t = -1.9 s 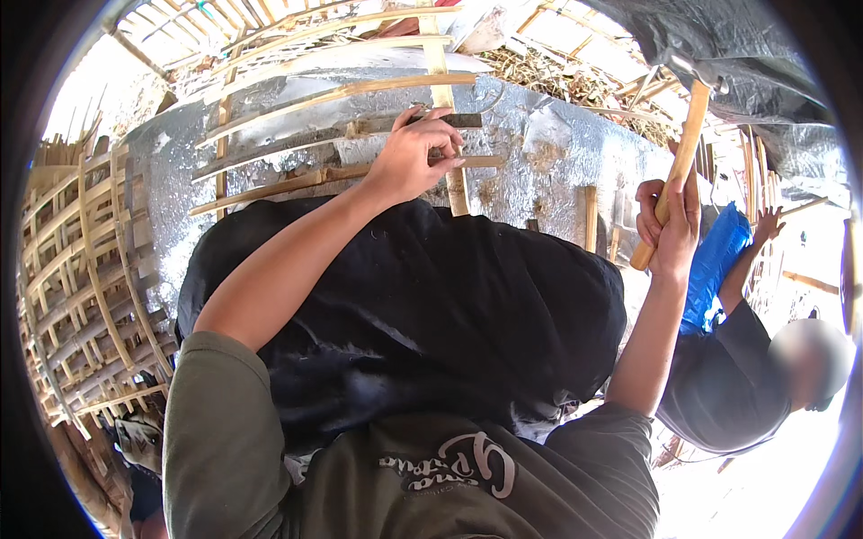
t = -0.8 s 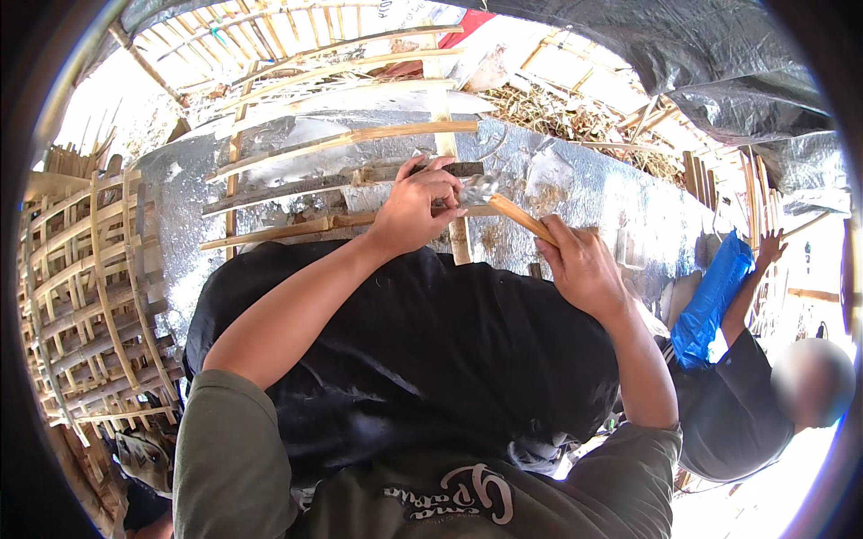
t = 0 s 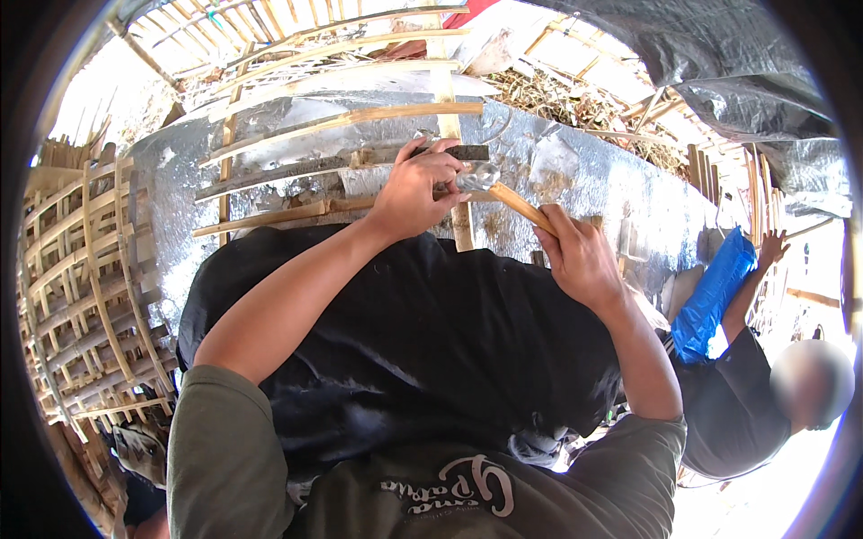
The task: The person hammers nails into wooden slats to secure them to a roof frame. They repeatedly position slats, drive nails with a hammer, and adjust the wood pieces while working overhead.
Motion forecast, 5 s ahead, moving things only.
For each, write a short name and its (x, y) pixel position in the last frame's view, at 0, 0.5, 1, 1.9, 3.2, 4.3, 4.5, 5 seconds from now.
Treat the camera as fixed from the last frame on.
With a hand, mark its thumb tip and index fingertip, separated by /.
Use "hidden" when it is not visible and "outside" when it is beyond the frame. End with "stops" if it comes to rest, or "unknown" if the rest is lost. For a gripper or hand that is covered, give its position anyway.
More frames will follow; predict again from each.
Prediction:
wooden-handled hammer: (529, 210) (528, 217) (532, 218) (524, 217) (523, 159) stops
left hand: (462, 198)/(445, 193) (462, 197)/(446, 197) (466, 200)/(448, 196) (459, 193)/(446, 196) (456, 194)/(468, 154) (458, 188)/(467, 150) (449, 185)/(462, 151) (445, 180)/(457, 140)
right hand: (538, 228)/(545, 217) (539, 236)/(542, 220) (539, 237)/(545, 222) (533, 241)/(540, 227) (481, 195)/(523, 165) (480, 199)/(520, 172) (478, 199)/(522, 168) (478, 198)/(528, 161)

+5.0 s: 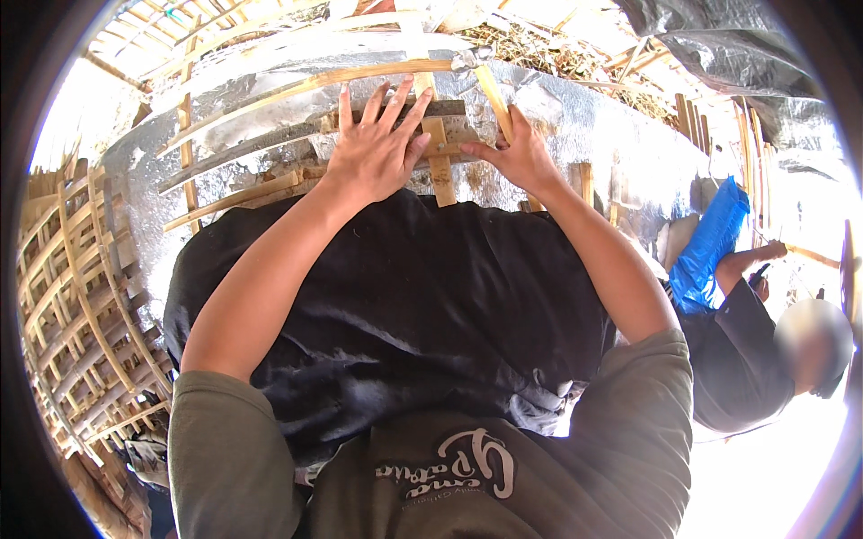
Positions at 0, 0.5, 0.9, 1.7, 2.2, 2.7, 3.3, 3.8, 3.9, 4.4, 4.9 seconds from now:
wooden-handled hammer: (500, 110) (504, 112) (544, 116) (525, 157) (524, 160) (523, 158) (522, 157) (520, 165) (528, 162) (501, 169) (502, 157)
right hand: (458, 150)/(509, 111) (460, 151)/(510, 110) (544, 136)/(540, 136) (521, 168)/(523, 156) (518, 170)/(522, 158) (517, 169)/(524, 156) (518, 167)/(527, 156) (512, 173)/(519, 160) (516, 173)/(524, 160) (507, 179)/(513, 172) (512, 176)/(517, 166)

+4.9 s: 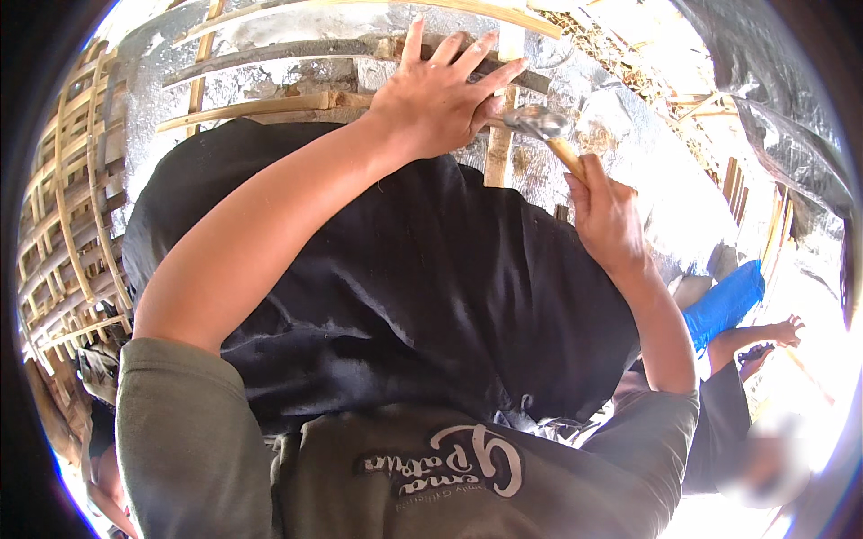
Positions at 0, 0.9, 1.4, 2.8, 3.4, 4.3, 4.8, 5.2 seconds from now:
wooden-handled hammer: (570, 162) (602, 206) (609, 212) (612, 193) (576, 175) (577, 168) (572, 159) (604, 186)
right hand: (574, 187)/(583, 179) (592, 186)/(599, 181) (583, 187)/(595, 180) (578, 189)/(585, 178) (564, 188)/(581, 175) (581, 184)/(592, 176) (568, 178)/(577, 165) (586, 188)/(601, 179)

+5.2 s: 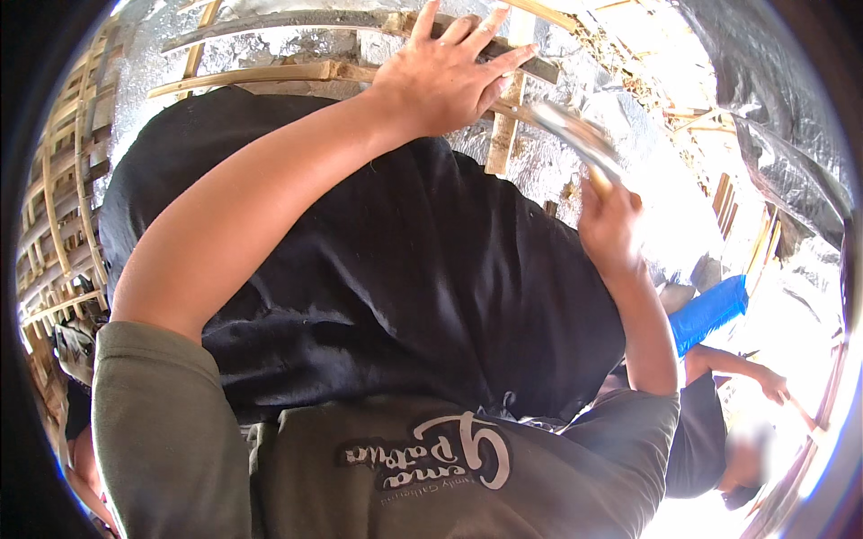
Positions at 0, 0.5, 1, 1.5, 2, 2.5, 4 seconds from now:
wooden-handled hammer: (597, 177) (591, 160) (582, 150) (683, 223) (587, 158) (567, 146) (568, 146)
left hand: (503, 83)/(530, 38) (504, 86)/(528, 38) (502, 85)/(532, 44) (486, 77)/(525, 48) (494, 71)/(526, 42) (491, 71)/(522, 42) (483, 36)/(483, 9)
right hand: (579, 177)/(594, 169) (575, 171)/(589, 161) (569, 165)/(584, 160) (742, 150)/(713, 155) (576, 98)/(602, 128) (538, 96)/(574, 123) (541, 103)/(572, 129)

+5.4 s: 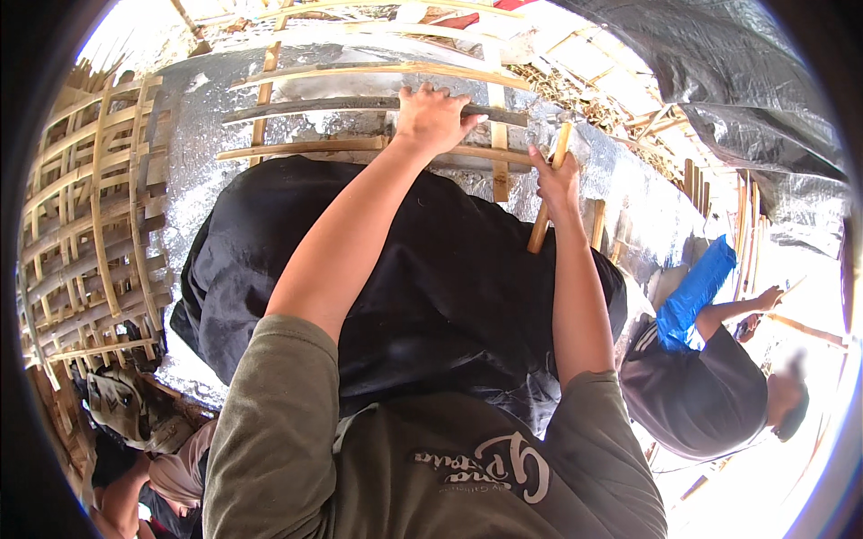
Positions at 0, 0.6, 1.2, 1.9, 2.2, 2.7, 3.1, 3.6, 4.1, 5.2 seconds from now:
wooden-handled hammer: (553, 175) (552, 178) (547, 180) (543, 175) (541, 175) (585, 158) (592, 197) (558, 212) (575, 213) (555, 237)
left hand: (478, 118)/(464, 98) (473, 109)/(472, 89) (478, 134)/(472, 101) (475, 134)/(469, 100) stops
right hand: (529, 148)/(550, 162) (528, 150)/(548, 164) (517, 147)/(542, 162) (514, 144)/(539, 156) (514, 143)/(537, 155) (578, 118)/(573, 135) (580, 186)/(585, 187) (546, 215)/(552, 195) (569, 215)/(563, 189) (631, 218)/(647, 216)

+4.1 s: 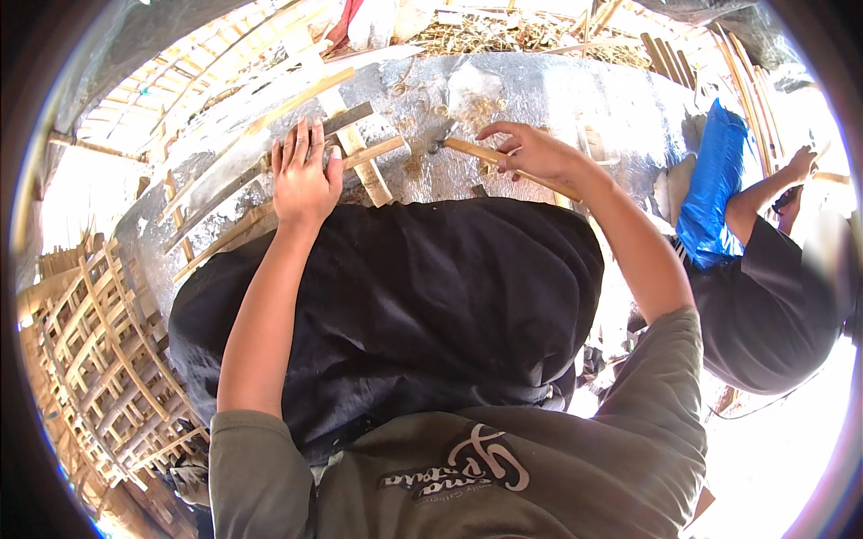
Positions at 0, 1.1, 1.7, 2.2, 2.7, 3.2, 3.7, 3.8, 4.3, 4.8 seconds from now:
wooden-handled hammer: (502, 160) (480, 203) stops
right hand: (499, 165)/(482, 140) (597, 127)/(617, 116) (585, 155)/(594, 134) (591, 148)/(592, 134) (583, 141)/(585, 134) (586, 137)/(586, 134) (594, 145)/(587, 138) (593, 151)/(586, 141) (587, 158)/(587, 147) (599, 154)/(593, 145)

